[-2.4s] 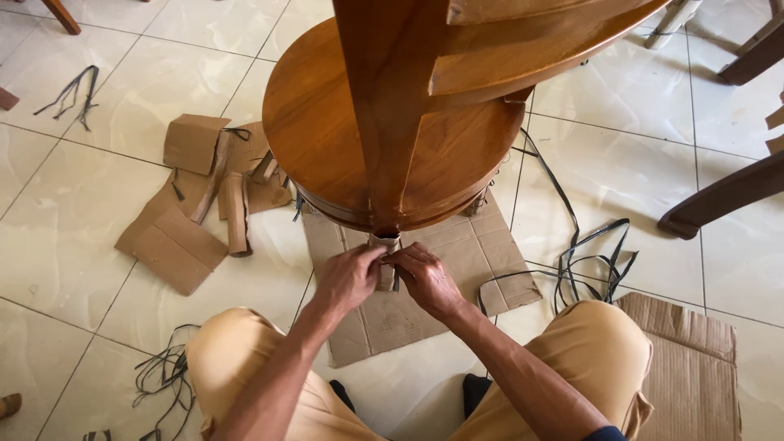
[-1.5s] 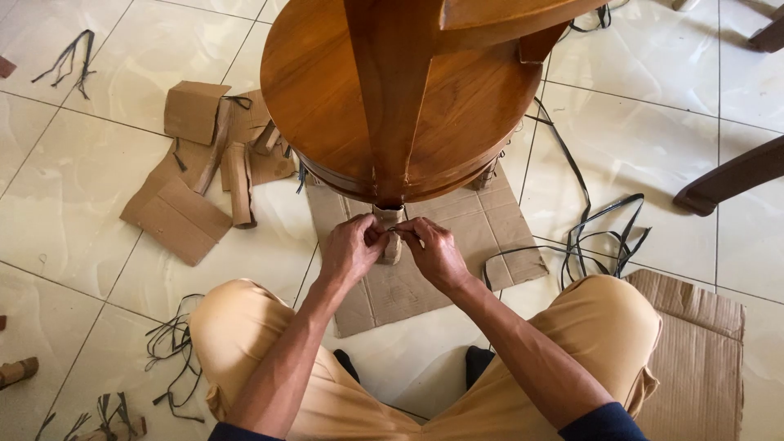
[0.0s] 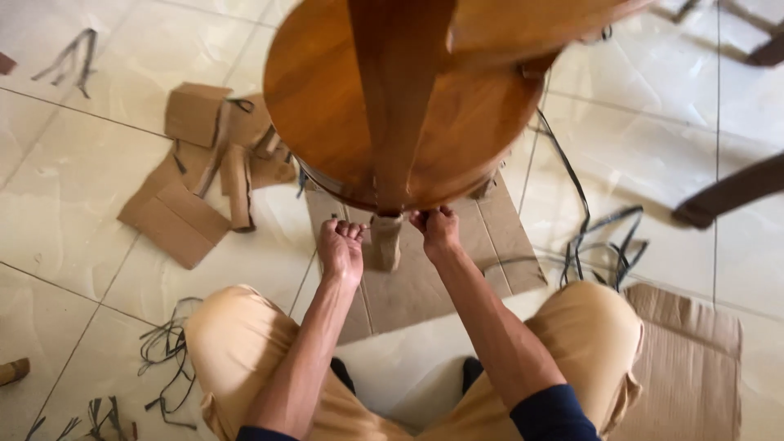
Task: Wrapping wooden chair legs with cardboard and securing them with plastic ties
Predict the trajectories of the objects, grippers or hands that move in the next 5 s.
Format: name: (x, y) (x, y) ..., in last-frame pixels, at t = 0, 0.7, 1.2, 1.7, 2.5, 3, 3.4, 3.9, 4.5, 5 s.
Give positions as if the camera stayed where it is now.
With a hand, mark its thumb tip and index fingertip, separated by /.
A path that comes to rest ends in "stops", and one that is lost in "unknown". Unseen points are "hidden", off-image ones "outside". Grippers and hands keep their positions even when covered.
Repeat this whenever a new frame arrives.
black plastic tie: (387, 222) (395, 225) (397, 222) (399, 230) (401, 234) (397, 224) (402, 220) stops
left hand: (333, 218)/(335, 227) (393, 229)/(383, 231) (397, 230)/(393, 231) (398, 228)/(396, 228) (396, 232)/(397, 230) (395, 227)/(397, 227) (406, 224)/(398, 220) stops
right hand: (435, 202)/(428, 204) (424, 196)/(420, 196) (426, 199)/(421, 198) (434, 201)/(436, 195) (413, 221)/(415, 225) (413, 225)/(412, 229) (410, 233)/(407, 236) (413, 226)/(410, 225) (418, 218)/(412, 215) (416, 220)/(417, 221)

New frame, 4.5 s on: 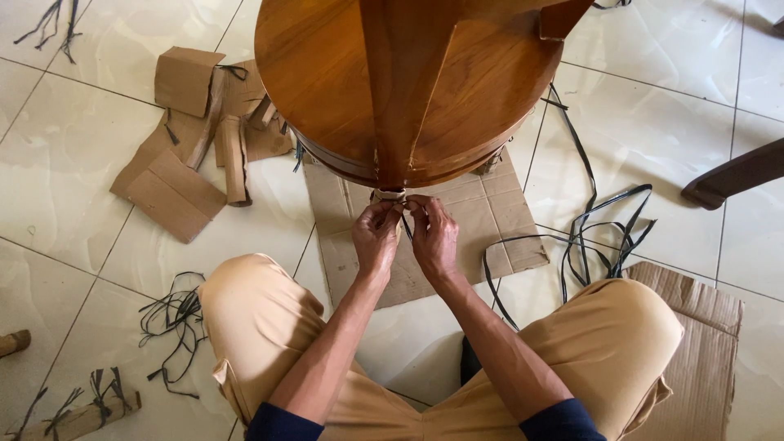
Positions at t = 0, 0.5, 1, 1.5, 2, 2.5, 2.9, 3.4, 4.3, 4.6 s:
left hand: (405, 205)/(397, 204) (405, 207)/(399, 206) (400, 210)/(398, 208) (388, 208)/(392, 213) (396, 211)/(396, 206) (390, 210)/(393, 206) (387, 212)/(392, 203) (398, 212)/(395, 202) (397, 212)/(391, 208) (394, 213)/(384, 213)
right hand: (414, 203)/(408, 199) (412, 204)/(413, 205) (404, 207)/(397, 205) (402, 214)/(399, 204) (403, 207)/(398, 205) (396, 210)/(397, 201) (400, 205)/(400, 202) (406, 204)/(403, 204) (402, 202)/(404, 205) (412, 195)/(414, 204)

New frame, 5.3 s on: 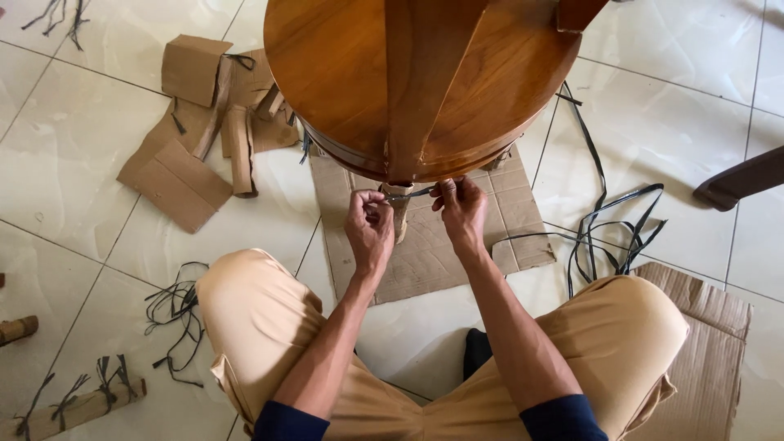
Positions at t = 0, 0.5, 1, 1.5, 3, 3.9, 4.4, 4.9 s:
black plastic tie: (402, 196) (403, 195) (404, 194) (404, 198) (420, 201) stops
black plastic tie: hidden hidden hidden hidden hidden (108, 315) (358, 286) (421, 252)
left hand: (386, 205)/(382, 200) (394, 207)/(393, 205) (393, 209)/(393, 202) (385, 210)/(386, 208) (243, 334)/(236, 331) (112, 314)/(115, 321) (340, 290)/(337, 282) (381, 236)/(381, 234)
right hand: (446, 173)/(438, 187) (442, 175)/(432, 184) (426, 181)/(427, 190) (442, 180)/(430, 189) (415, 234)/(412, 243) (403, 230)/(401, 243) (351, 286)/(340, 256) (435, 258)/(427, 268)

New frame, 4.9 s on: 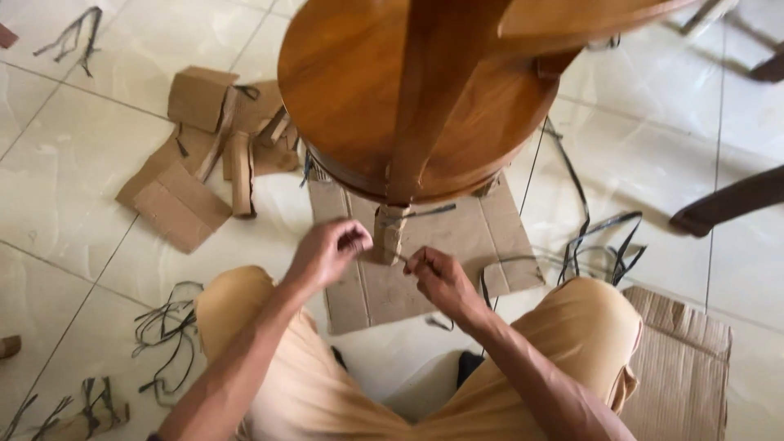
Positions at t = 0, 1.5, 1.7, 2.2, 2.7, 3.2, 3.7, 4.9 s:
black plastic tie: (402, 258) (383, 228) (381, 231) (374, 226) (366, 213) (382, 222) (388, 236) (388, 235)
left hand: (364, 243)/(364, 242) (383, 226)/(378, 214) (381, 226)/(376, 215) (371, 210)/(373, 206) (365, 204)/(366, 209) (373, 225)/(377, 225) (381, 236)/(383, 234) (393, 242)/(394, 244)
right hand: (415, 263)/(407, 272) (384, 229)/(383, 213) (382, 226)/(386, 213) (377, 226)/(380, 211) (374, 221)/(390, 206) (404, 229)/(405, 228) (400, 243)/(400, 239) (391, 242)/(381, 233)

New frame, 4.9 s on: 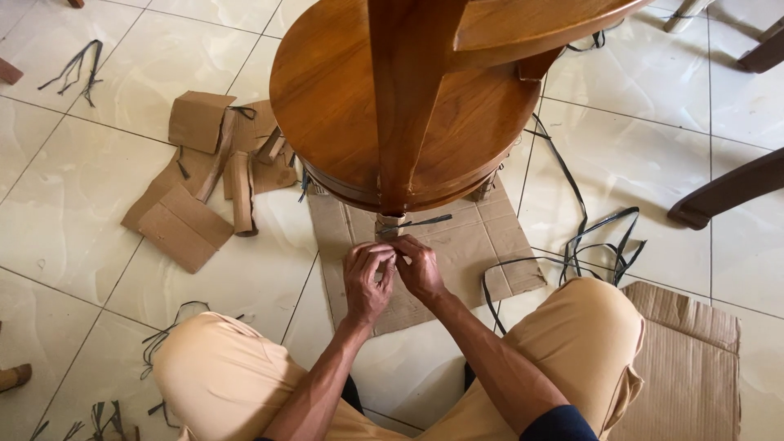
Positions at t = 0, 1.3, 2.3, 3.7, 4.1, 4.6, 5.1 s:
black plastic tie: (390, 247) (394, 247) (391, 247) (392, 237) (403, 233) stops
left hand: (395, 254)/(395, 256) (391, 244)/(395, 250) (353, 229)/(356, 240) (392, 236)/(388, 241) (399, 228)/(396, 227) stops
right hand: (393, 254)/(383, 246) (394, 251)/(395, 251) (433, 222)/(427, 226) (402, 237)/(400, 241) (402, 244)/(395, 249) (406, 234)/(409, 218) (403, 238)/(406, 231)

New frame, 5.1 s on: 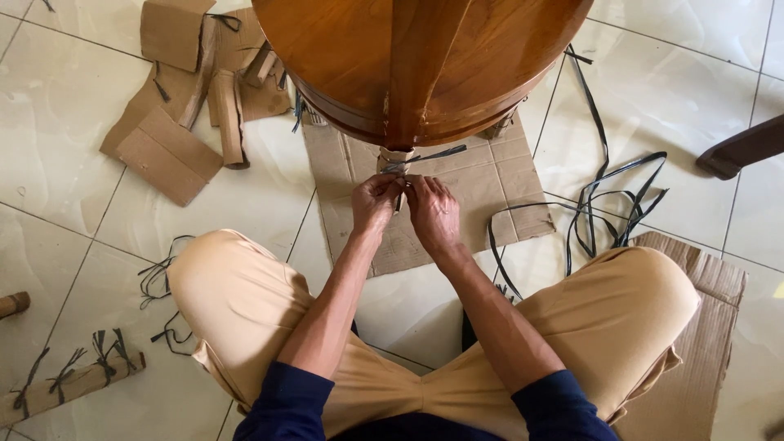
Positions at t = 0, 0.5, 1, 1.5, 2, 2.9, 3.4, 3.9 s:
left hand: (404, 183)/(398, 177) (406, 184)/(399, 180) (408, 181)/(400, 179) (404, 184)/(401, 181) (404, 186)/(402, 180) (384, 177)/(392, 185) (403, 182)/(399, 173) (397, 181)/(393, 178)
right hand: (405, 190)/(409, 183) (415, 181)/(411, 181) (412, 193)/(412, 196) (411, 179)/(412, 180) (406, 178)/(408, 177) (398, 187)/(403, 176) (412, 173)/(410, 180) (422, 169)/(417, 175)

